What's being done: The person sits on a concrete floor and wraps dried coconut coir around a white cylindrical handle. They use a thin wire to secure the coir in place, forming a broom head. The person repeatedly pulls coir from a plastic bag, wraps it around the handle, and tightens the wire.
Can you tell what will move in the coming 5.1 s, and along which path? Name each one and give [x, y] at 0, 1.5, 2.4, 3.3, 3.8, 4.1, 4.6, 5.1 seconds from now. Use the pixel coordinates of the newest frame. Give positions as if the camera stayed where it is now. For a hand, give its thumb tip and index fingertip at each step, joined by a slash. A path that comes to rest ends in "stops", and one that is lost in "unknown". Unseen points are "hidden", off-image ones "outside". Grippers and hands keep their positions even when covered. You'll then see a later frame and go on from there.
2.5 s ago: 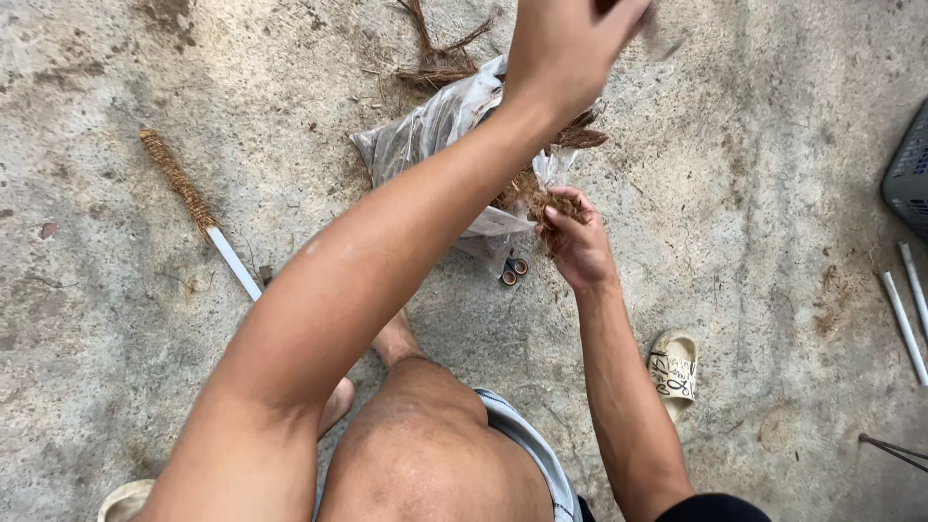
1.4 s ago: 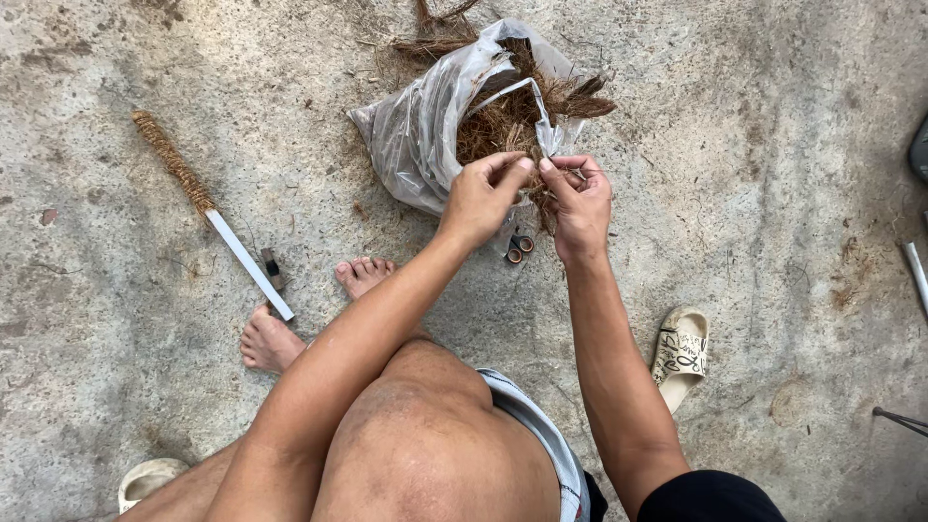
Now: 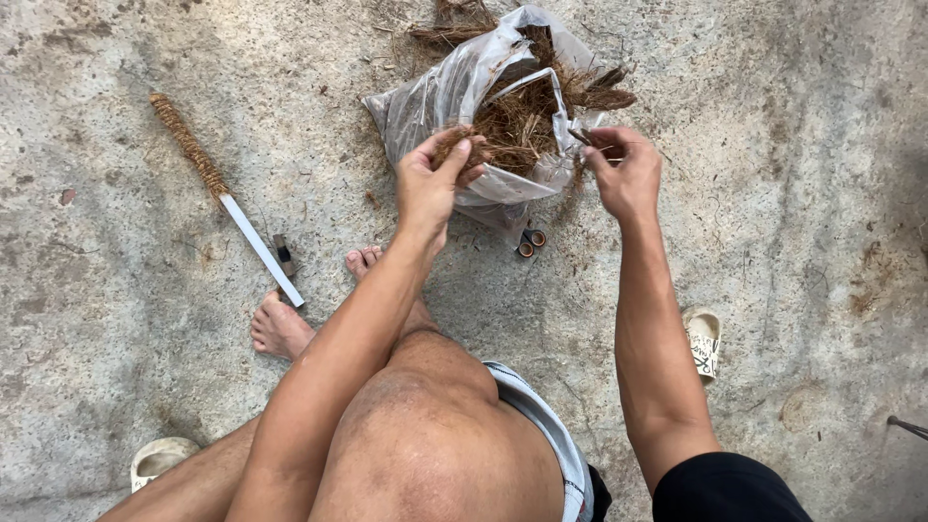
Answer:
matted clump of brown coir: [455, 149] [404, 172] [400, 169] [401, 176] [413, 172] [435, 153] [529, 136] [505, 117]
stringy tuft of brown coir: hidden hidden hidden [517, 93] [647, 67] [624, 85] [592, 115] [654, 121]
left hand: [463, 144]/[466, 128] [410, 161]/[415, 144] [406, 159]/[410, 141] [409, 166]/[414, 149] [418, 161]/[423, 143] [454, 152]/[462, 139] [539, 137]/[552, 128] [498, 122]/[514, 84]
right hand: [589, 153]/[591, 140] [544, 134]/[527, 137] [669, 73]/[665, 72] [530, 105]/[513, 91] [649, 68]/[648, 56] [628, 91]/[629, 83] [574, 120]/[577, 107] [661, 132]/[667, 116]

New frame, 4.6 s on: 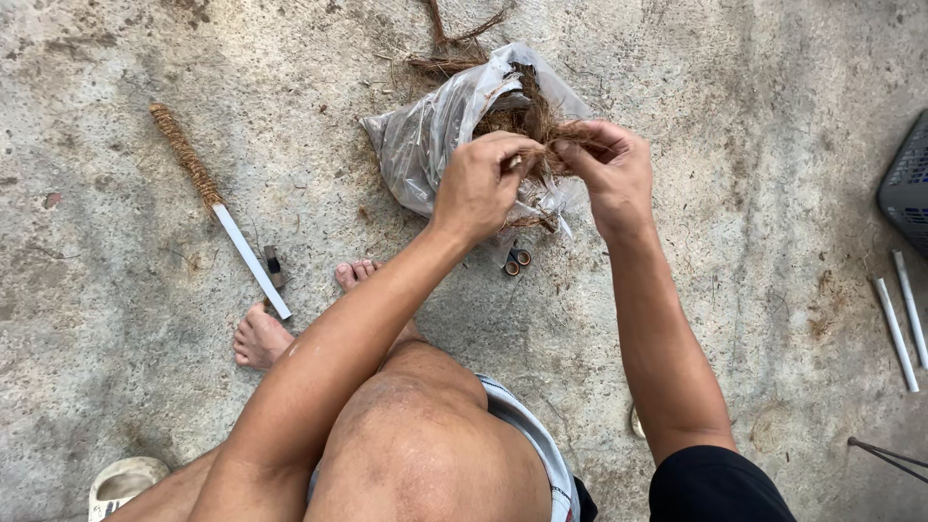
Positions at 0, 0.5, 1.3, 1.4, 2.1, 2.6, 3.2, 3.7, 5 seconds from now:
matted clump of brown coir: [519, 160] [496, 143] [469, 154] [478, 141] [483, 156] [484, 182] [500, 181] [377, 197] [411, 184]
stringy tuft of brown coir: [577, 142] [632, 151] [644, 145] [638, 150] [558, 143] [584, 106] [589, 105] [603, 97] [529, 163]
left hand: [528, 160]/[541, 153] [490, 147]/[505, 113] [471, 151]/[485, 151] [479, 130]/[490, 127] [505, 150]/[499, 130] [506, 185]/[510, 183] [528, 186]/[535, 173] [400, 198]/[407, 193] [439, 187]/[447, 178]
right hand: [560, 146]/[563, 134] [638, 161]/[643, 147] [650, 155]/[656, 140] [639, 157]/[644, 142] [552, 142]/[549, 124] [607, 111]/[607, 96] [605, 103]/[605, 87] [618, 99]/[618, 85] [514, 179]/[509, 158]

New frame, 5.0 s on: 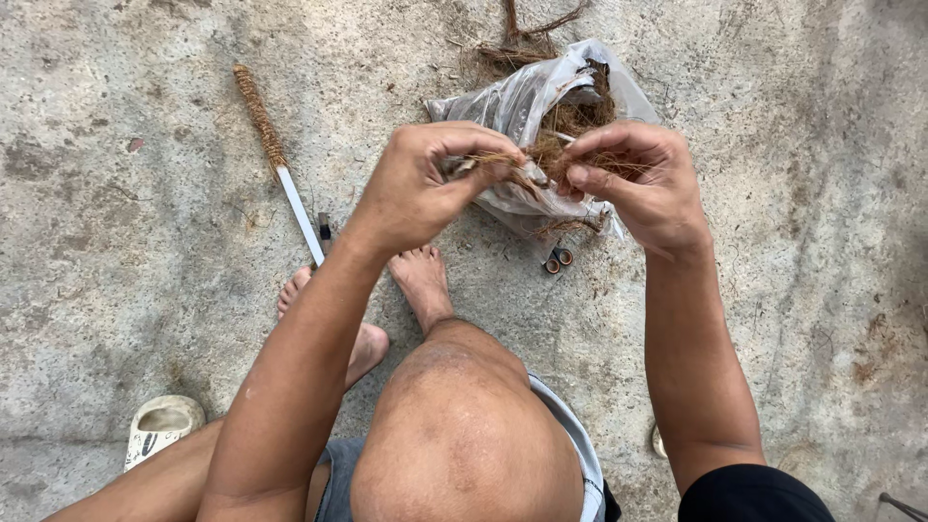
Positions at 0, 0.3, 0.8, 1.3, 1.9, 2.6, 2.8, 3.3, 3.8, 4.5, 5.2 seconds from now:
matted clump of brown coir: [478, 165] [409, 130] [374, 117] [218, 124] [60, 246] [183, 245] [175, 256] outside outside [19, 298] [57, 313]
stringy tuft of brown coir: [594, 162] [614, 156] [542, 188] [479, 197] [525, 128] [537, 149] [535, 150] [437, 157] [366, 180] outside [25, 309]
left hand: [504, 172]/[514, 165] [436, 126]/[445, 122] [370, 101]/[375, 89] [221, 106]/[223, 89] [62, 243]/[68, 223] [182, 240]/[184, 231] [178, 248]/[181, 241] outside/[4, 390] outside outside [17, 308]/[38, 286]
right hand: [578, 175]/[575, 155] [595, 165]/[595, 145] [529, 192]/[518, 151] [476, 199]/[471, 193] [535, 133]/[527, 129] [522, 163]/[506, 128] [532, 158]/[520, 128] [439, 163]/[423, 138] [361, 185]/[344, 160] outside [30, 319]/[17, 302]

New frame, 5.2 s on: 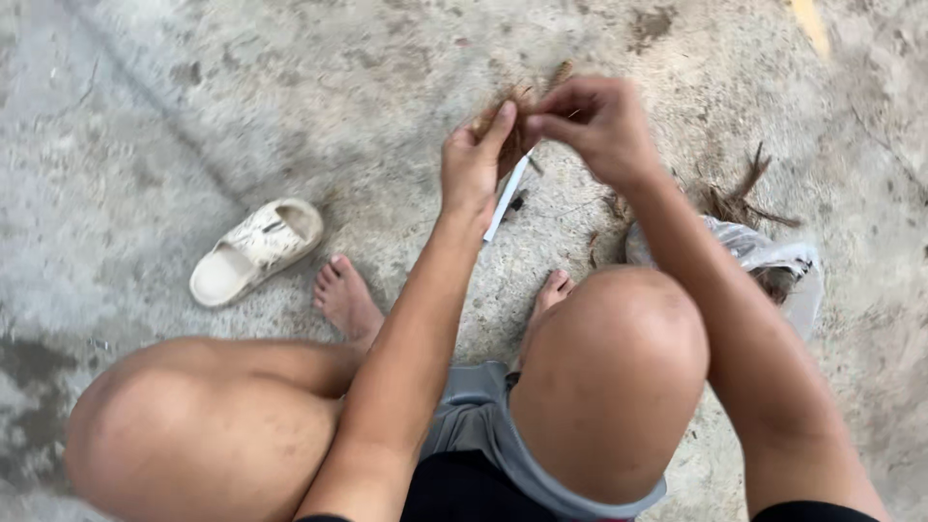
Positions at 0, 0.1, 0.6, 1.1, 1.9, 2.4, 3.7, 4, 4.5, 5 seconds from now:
clear plastic bag of coir: [747, 268] [747, 268] [747, 268] [747, 268] [865, 291] [828, 286] [786, 309] [805, 310] [732, 300] [769, 307]
matted clump of brown coir: [510, 130] [522, 145] [476, 174] [500, 196] [583, 203] [576, 203] [589, 207] [586, 210] stops
small scrap of coir strands: [616, 207] [616, 207] [661, 192] [633, 236] [609, 257] stops
left hand: [511, 111]/[519, 109] [522, 125]/[528, 124] [477, 163]/[476, 157] [506, 183]/[503, 180] [591, 193]/[589, 189] [584, 193]/[579, 190] [597, 197]/[593, 194] [595, 199]/[593, 196] [598, 206]/[597, 202] [597, 206]/[592, 201]
right hand: [532, 123]/[535, 109] [528, 138]/[533, 129] [627, 222]/[650, 194] [627, 251]/[634, 239] [730, 286]/[752, 276] [728, 280]/[735, 278] [701, 293]/[706, 286] [699, 303]/[703, 308] [673, 284]/[667, 262] [740, 313]/[743, 306]

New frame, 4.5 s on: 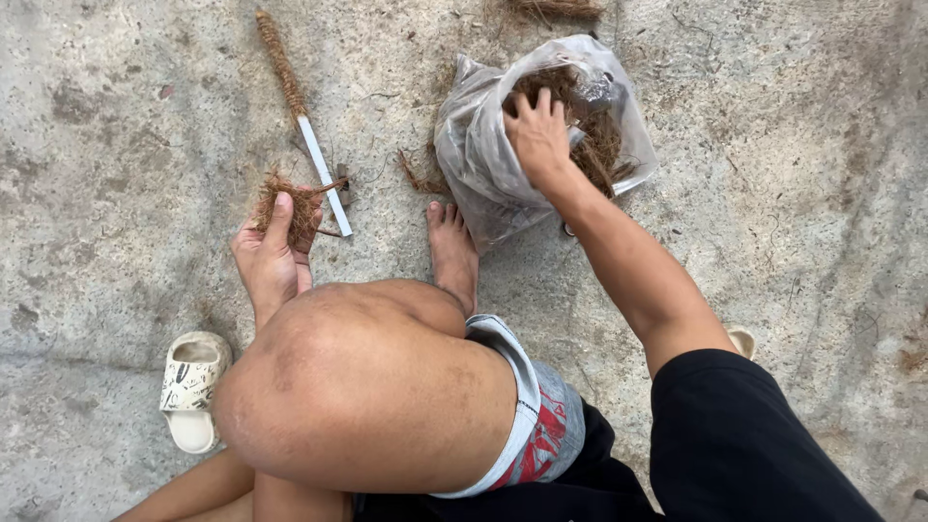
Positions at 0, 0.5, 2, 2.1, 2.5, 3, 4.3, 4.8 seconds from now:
matted clump of brown coir: [291, 212] [284, 216] [295, 213] [296, 213] [291, 210] [300, 199] [498, 117] [515, 137]
left hand: [283, 200]/[286, 192] [277, 204]/[280, 196] [287, 197]/[288, 192] [287, 197]/[289, 191] [284, 199]/[285, 193] [296, 184]/[299, 177] [478, 115]/[488, 122] [517, 141]/[508, 132]
right hand: [523, 136]/[504, 116] [584, 126]/[587, 112] [610, 121]/[601, 94] [598, 128]/[597, 104] [644, 117]/[641, 105] [661, 134]/[658, 127] [519, 164]/[518, 165] [484, 219]/[479, 224]

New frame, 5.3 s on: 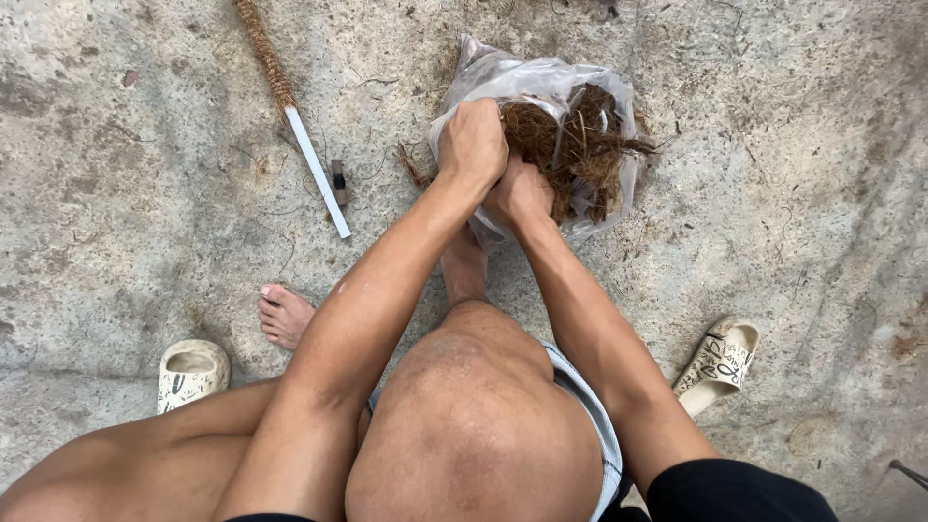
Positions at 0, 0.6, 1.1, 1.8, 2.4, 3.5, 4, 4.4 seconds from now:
matted clump of brown coir: [508, 123] [502, 129] [489, 136] [481, 130] [471, 128] [511, 156] [489, 131] [467, 106]
thick bunch of brown coir: hidden hidden [582, 140] [560, 140] [587, 154] [557, 169] [566, 156] [598, 134]
left hand: [487, 123]/[491, 124] [493, 131]/[485, 134] [495, 142]/[476, 125] [487, 135]/[479, 122] [477, 129]/[467, 115] [543, 168]/[543, 145] [517, 137]/[510, 117] [484, 102]/[467, 98]
right hand: [485, 181]/[507, 162] [509, 190]/[524, 166] [557, 165]/[559, 183] [513, 177]/[534, 131] [599, 149]/[609, 137] [551, 159]/[565, 143] [583, 126]/[595, 126] [647, 108]/[653, 109]

